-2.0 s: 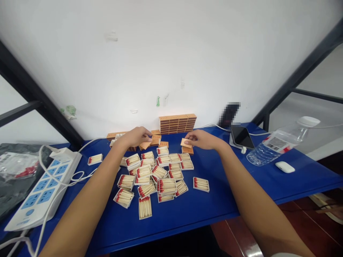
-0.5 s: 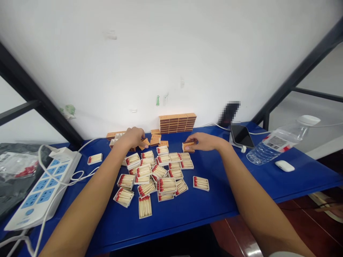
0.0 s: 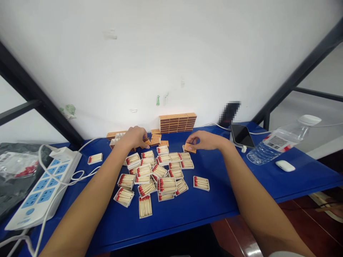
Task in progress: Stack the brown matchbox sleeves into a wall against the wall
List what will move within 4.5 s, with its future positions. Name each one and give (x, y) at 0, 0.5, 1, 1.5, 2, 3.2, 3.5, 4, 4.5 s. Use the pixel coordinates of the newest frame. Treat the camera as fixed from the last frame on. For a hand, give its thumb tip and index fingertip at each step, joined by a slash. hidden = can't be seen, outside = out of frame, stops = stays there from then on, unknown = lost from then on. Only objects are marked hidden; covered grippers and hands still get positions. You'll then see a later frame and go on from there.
small stack of brown matchbox sleeves: (145, 143) (146, 142) (146, 140) (152, 142) (153, 145) (148, 142) (151, 138) (152, 129) (156, 126)
pair of brown matchbox sleeves: (190, 148) (191, 149) (172, 137) (164, 141) (165, 142) (171, 140) (174, 138) stops
brown matchbox sleeve: (164, 143) (164, 143) (164, 143) (164, 143) (166, 146) (172, 145) (174, 143) (177, 140) (176, 140)
right hand: (186, 150)/(187, 147) (188, 152)/(191, 150) (170, 141)/(172, 142) (162, 146)/(165, 145) (164, 148)/(163, 142) (171, 149)/(168, 137) (171, 145)/(173, 139) (173, 143)/(176, 137) (172, 142)/(175, 137)

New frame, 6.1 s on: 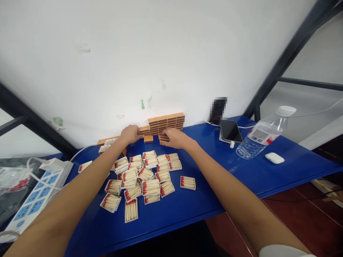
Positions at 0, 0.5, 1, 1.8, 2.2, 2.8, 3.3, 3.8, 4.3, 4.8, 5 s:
pair of brown matchbox sleeves: (163, 137) (159, 139) (156, 141) (160, 137) (160, 137) (152, 142) (151, 138) (152, 137) (160, 135) (183, 130) (181, 130)
brown matchbox sleeve: (164, 142) (160, 144) (156, 146) (161, 142) (160, 142) (152, 146) (151, 142) (152, 141) (159, 138) (182, 133) (181, 133)
brown matchbox sleeve: (148, 138) (148, 138) (146, 141) (139, 127) (145, 132) (145, 130) (144, 128) stops
left hand: (144, 137)/(138, 137) (141, 139)/(140, 140) (142, 144)/(141, 143) (137, 135)/(135, 131) (143, 130)/(140, 126) (142, 127)/(139, 126) (143, 129)/(141, 128) (144, 129)/(141, 127) (143, 130)/(137, 130) (146, 131)/(138, 135) (146, 130)/(138, 136)
right hand: (162, 144)/(164, 139) (158, 145)/(159, 139) (154, 147)/(157, 146) (158, 144)/(158, 137) (158, 144)/(158, 138) (151, 146)/(148, 140) (149, 141)/(146, 135) (150, 139)/(149, 135) (159, 137)/(157, 134) (178, 130)/(179, 125) (178, 130)/(178, 126)

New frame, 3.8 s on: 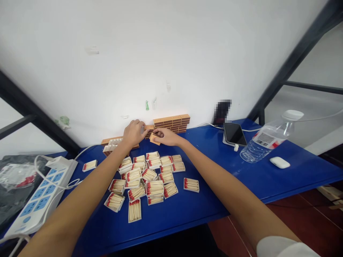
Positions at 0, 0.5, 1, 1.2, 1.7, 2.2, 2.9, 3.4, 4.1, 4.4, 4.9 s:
pair of brown matchbox sleeves: (156, 138) (163, 136) (187, 131) (185, 131) (185, 132) (174, 135) (160, 146) (160, 145) (157, 144) (155, 144) (153, 144)
brown matchbox sleeve: (155, 141) (163, 139) (186, 134) (185, 134) (184, 135) (174, 140) (168, 150) (165, 151) (166, 147) (165, 147) (164, 144)
left hand: (148, 130)/(145, 128) (147, 131)/(141, 131) (149, 131)/(141, 136) (150, 131)/(141, 136) (150, 131)/(142, 136) (156, 140)/(151, 133) (156, 143)/(157, 139) (159, 146)/(159, 141) (156, 142)/(151, 145) (155, 142)/(148, 143) (155, 149)/(153, 146)
right hand: (154, 140)/(152, 136) (163, 138)/(160, 135) (182, 132)/(183, 127) (182, 131)/(181, 127) (181, 132)/(181, 129) (173, 142)/(173, 134) (160, 140)/(161, 136) (162, 149)/(162, 144) (164, 149)/(162, 145) (164, 148)/(158, 144) (163, 146)/(157, 141)

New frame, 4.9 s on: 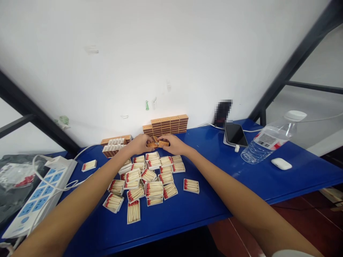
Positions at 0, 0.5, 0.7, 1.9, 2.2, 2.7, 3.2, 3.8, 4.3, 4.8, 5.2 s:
pair of brown matchbox sleeves: (153, 144) (152, 144) (151, 144) (144, 126) (145, 124) stops
brown matchbox sleeve: (163, 144) (164, 145) (164, 145) (167, 137) (167, 138) (167, 138) (167, 138) (169, 138) (170, 141) (168, 144) (164, 146)
brown matchbox sleeve: hidden hidden hidden (134, 146) (134, 146) (134, 146) (134, 146) (134, 146) (136, 147) (159, 140) (162, 143)
left hand: (155, 150)/(152, 146) (152, 152)/(153, 138) (152, 152)/(153, 141) (147, 130)/(144, 122) (149, 129)/(145, 124) (148, 126)/(143, 122) (150, 126)/(140, 132) (146, 135)/(136, 137) (140, 148)/(133, 148) (163, 146)/(161, 141) (167, 148)/(165, 142)
right hand: (163, 146)/(157, 141) (163, 147)/(156, 144) (163, 147)/(154, 144) (166, 139)/(159, 137) (165, 139)/(159, 137) (166, 140)/(160, 138) (166, 140)/(160, 138) (168, 140)/(163, 137) (167, 147)/(164, 141) (173, 150)/(170, 143) (172, 149)/(166, 138)

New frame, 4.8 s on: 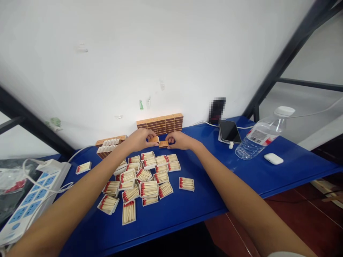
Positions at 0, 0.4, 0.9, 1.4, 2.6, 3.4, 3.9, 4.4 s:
brown matchbox sleeve: (163, 143) (160, 145) (147, 145) (134, 140) stops
brown matchbox sleeve: (154, 140) (157, 142) (146, 142) (134, 137) stops
left hand: (158, 145)/(156, 140) (162, 148)/(161, 142) (148, 148)/(149, 142) (135, 142)/(134, 136) (137, 139)/(128, 140) (136, 139)/(129, 141) (121, 134)/(119, 132) (114, 142)/(107, 146)
right hand: (168, 149)/(166, 143) (167, 148)/(162, 137) (170, 145)/(165, 137) (172, 144)/(167, 140) stops

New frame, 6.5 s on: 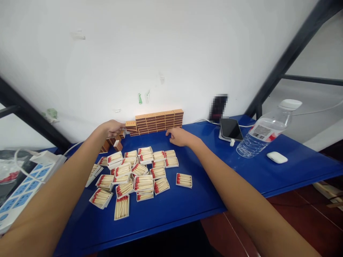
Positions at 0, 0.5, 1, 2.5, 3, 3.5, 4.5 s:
left hand: (132, 124)/(124, 130) (127, 128)/(124, 129) (124, 127)/(124, 130) (137, 132)/(126, 134) (134, 131)/(124, 133) unknown

